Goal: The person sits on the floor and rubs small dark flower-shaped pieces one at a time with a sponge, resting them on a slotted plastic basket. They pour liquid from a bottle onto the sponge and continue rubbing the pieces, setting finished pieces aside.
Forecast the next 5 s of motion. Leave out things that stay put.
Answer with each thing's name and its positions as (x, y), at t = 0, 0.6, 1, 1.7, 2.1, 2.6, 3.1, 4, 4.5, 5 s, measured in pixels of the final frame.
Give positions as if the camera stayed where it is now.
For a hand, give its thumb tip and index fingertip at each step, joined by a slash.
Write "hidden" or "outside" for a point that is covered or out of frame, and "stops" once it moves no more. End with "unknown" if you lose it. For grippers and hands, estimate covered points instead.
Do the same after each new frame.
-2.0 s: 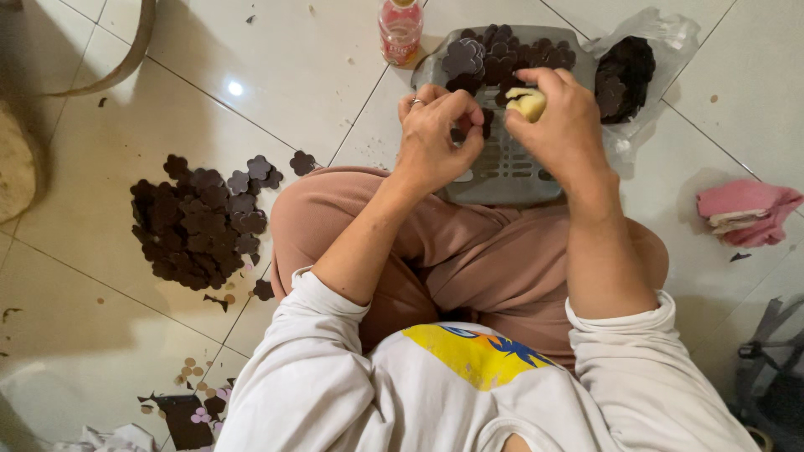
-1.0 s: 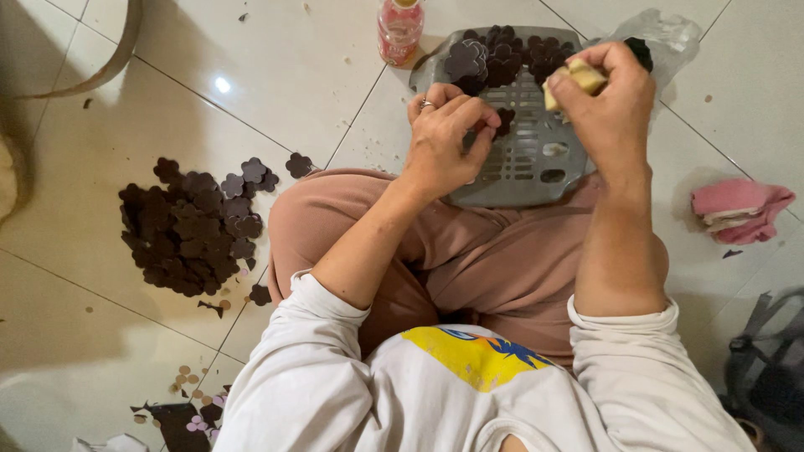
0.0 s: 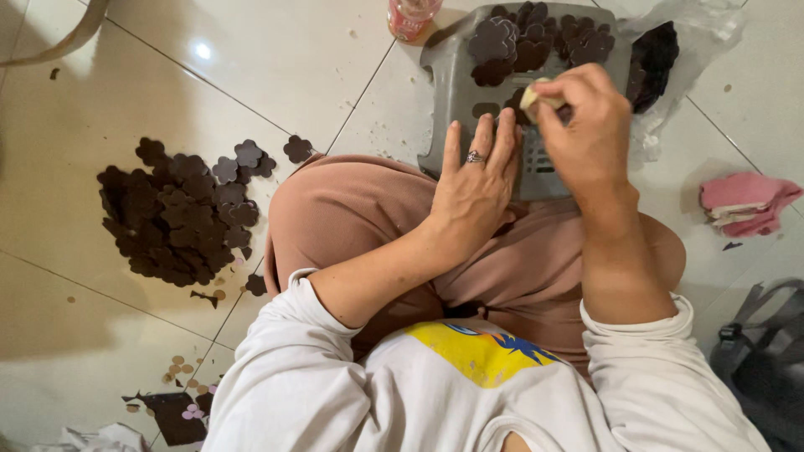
yellow sponge: (538, 97) (576, 102) (571, 114) (556, 135) (556, 136) (548, 121) (549, 116) (552, 105) (547, 114) (571, 88)
left hand: (505, 184)/(512, 124) (504, 168)/(516, 123) (502, 167)/(515, 122) (502, 168)/(515, 124) (494, 169)/(511, 121) (486, 203)/(508, 126) (484, 202)/(508, 123) (474, 175)/(509, 113) (475, 160)/(502, 92) (519, 135)/(521, 99)
right hand: (540, 98)/(541, 92) (566, 103)/(564, 94) (559, 113)/(561, 107) (549, 133)/(554, 124) (553, 134)/(559, 123) (537, 122)/(544, 112) (539, 110)/(544, 102) (544, 101)/(548, 94) (542, 112)/(547, 102) (565, 87)/(573, 80)

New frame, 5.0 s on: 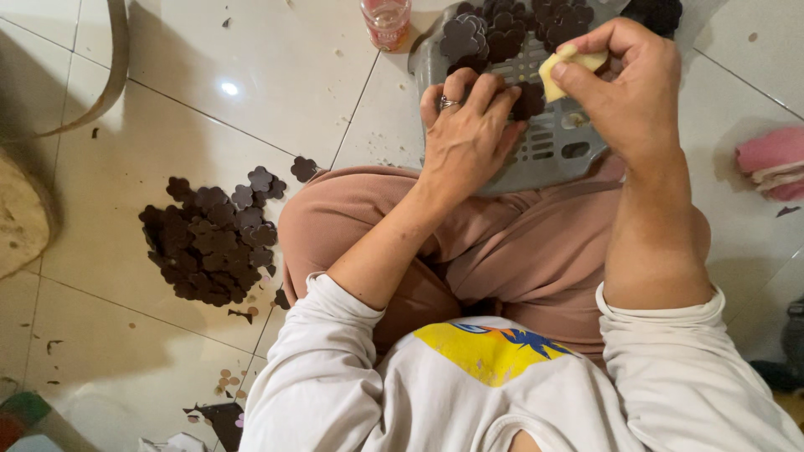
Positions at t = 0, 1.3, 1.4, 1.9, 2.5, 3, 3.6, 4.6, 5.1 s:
yellow sponge: (568, 69) (569, 62) (568, 63) (522, 94) (533, 72) (532, 71) (519, 89) (559, 83) (537, 86)
dark flower-shaped piece: (528, 100) (514, 107) (514, 104) (511, 113) (513, 99) stops
left hand: (519, 126)/(515, 90) (509, 100)/(505, 98) (499, 96)/(495, 91) (500, 119)/(492, 113) (497, 112)/(490, 107) stops
right hand: (561, 70)/(569, 60) (563, 59)/(576, 45) (559, 60)/(572, 48) (513, 98)/(514, 86) (534, 67)/(532, 59) (529, 70)/(528, 62) (521, 79)/(519, 72) (544, 87)/(546, 77) (533, 97)/(532, 83)

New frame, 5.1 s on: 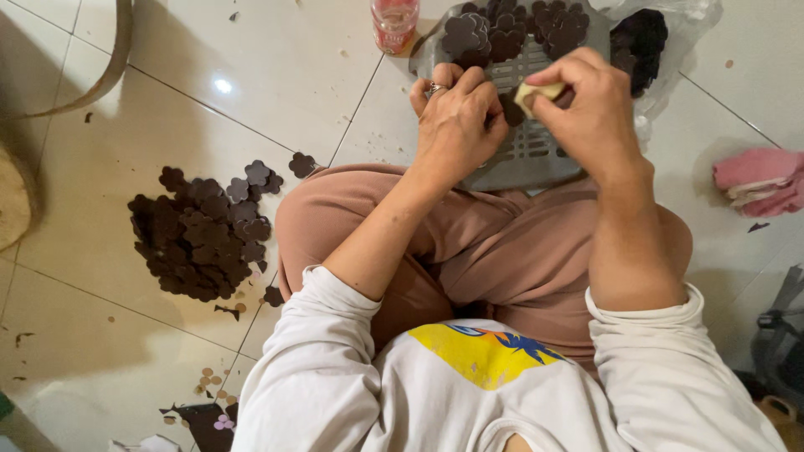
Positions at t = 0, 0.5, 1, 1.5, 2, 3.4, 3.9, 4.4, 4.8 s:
yellow sponge: (536, 94) (523, 116) (524, 120) (579, 81) (587, 72) (638, 25) (648, 13) (651, 7) (653, 3)
dark flower-shaped piece: (510, 107) (505, 105) (505, 108) (510, 107) (526, 107) (521, 118) (528, 119) (285, 92) hidden
left hand: (497, 117)/(490, 116) (498, 120)/(486, 119) (491, 121)/(482, 120) (508, 120)/(510, 81) (503, 126)/(512, 116) (511, 123)/(509, 105) (517, 120)/(521, 106) (279, 97)/(268, 81) (222, 170)/(205, 157)
right hand: (532, 104)/(531, 91) (517, 117)/(518, 109) (516, 123)/(517, 114) (572, 82)/(587, 65) (576, 71)/(592, 60) (650, 18)/(656, 4) outside unknown

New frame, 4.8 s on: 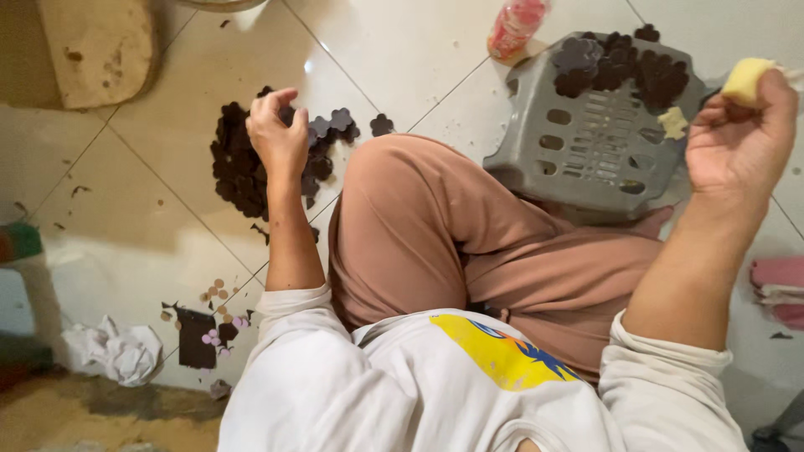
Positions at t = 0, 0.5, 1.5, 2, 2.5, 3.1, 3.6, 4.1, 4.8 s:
yellow sponge: (747, 80) (734, 86) (611, 137) (609, 132) (619, 138) (585, 130) (578, 125) (569, 144) hidden
dark flower-shaped piece: hidden (561, 84) (590, 142) (592, 139) (599, 133) (563, 134) stops
left hand: (309, 104)/(301, 87) (552, 84)/(547, 62) (583, 129)/(575, 124) (589, 131)/(578, 127) (591, 126)/(581, 124) (564, 126)/(553, 129) (554, 125)/(542, 127) stops
right hand: (785, 51)/(764, 56) (765, 64)/(754, 66) (606, 138)/(612, 134) (607, 133)/(612, 127) (621, 132)/(634, 122) (589, 148)/(592, 147) (588, 127)/(592, 128) (581, 147)/(583, 143) (577, 145)/(576, 146)

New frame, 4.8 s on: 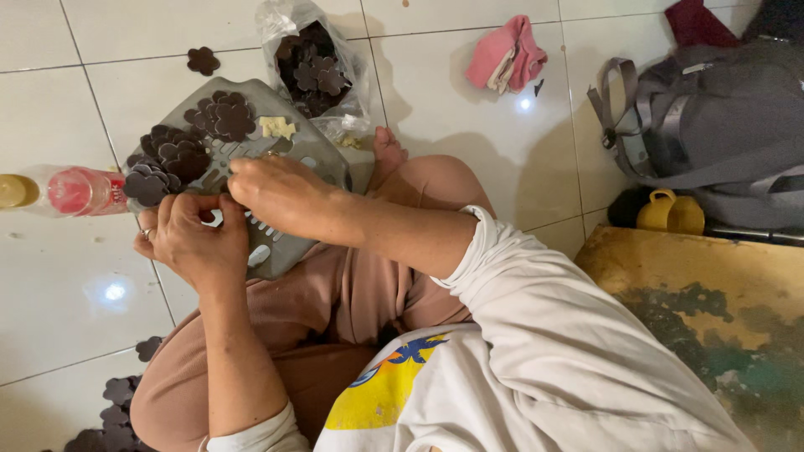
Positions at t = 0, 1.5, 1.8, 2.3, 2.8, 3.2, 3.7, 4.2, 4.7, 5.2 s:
yellow sponge: hidden hidden hidden hidden (259, 135) (252, 140) (268, 163) (244, 156) (229, 100) (207, 110)
dark flower-shaped piece: (232, 198) hidden (230, 197) (233, 190) (237, 181) (263, 185) (265, 188) (250, 190) stops
clear plastic bottle with red label and yellow cap: (75, 191) (75, 191) (75, 191) (75, 191) (75, 191) (75, 191) (75, 191) (77, 196) (82, 166) (91, 169)
left hand: (221, 202)/(220, 216) (222, 201)/(218, 213) (222, 200)/(218, 214) (231, 197)/(225, 200) (225, 181)/(218, 190) (268, 205)/(271, 209) (271, 199)/(269, 210) (101, 201)/(28, 205) (84, 166)/outside (95, 164)/(68, 152)
right hand: (253, 194)/(253, 195) (234, 190)/(237, 191) (243, 196)/(240, 193) (236, 191)/(245, 188) (259, 136)/(259, 130) (255, 140)/(248, 131) (259, 173)/(257, 165) (248, 153)/(245, 144) (233, 92)/(232, 78) (215, 110)/(212, 92)

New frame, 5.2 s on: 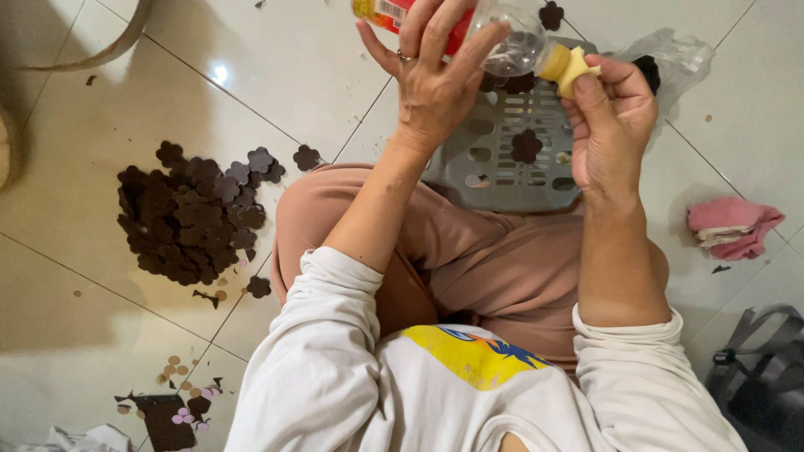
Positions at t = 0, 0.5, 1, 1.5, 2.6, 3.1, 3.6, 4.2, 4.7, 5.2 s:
yellow sponge: (577, 70) (569, 78) (576, 72) (570, 80) (615, 59) (626, 59) (626, 61) (625, 61) (548, 117) (553, 128)
dark flower-shaped piece: (525, 146) (525, 146) (525, 146) (525, 146) (525, 146) (525, 146) (525, 146) (531, 146) (523, 129) (523, 129)
clear plastic bottle with red label and yellow cap: (462, 28) (460, 37) (454, 29) (462, 35) hidden (389, 37) (383, 44) stops
left hand: (486, 32)/(508, 15) (498, 55)/(525, 46) (467, 39)/(485, 9) (486, 51)/(515, 40) unknown
right hand: (586, 77)/(594, 63) (581, 79)/(578, 69) (598, 73)/(594, 62) (586, 77)/(581, 66) (640, 58)/(637, 51) (650, 59)/(648, 51) (652, 61)/(650, 53) (648, 62)/(647, 55) (553, 116)/(561, 109) (540, 136)/(546, 124)

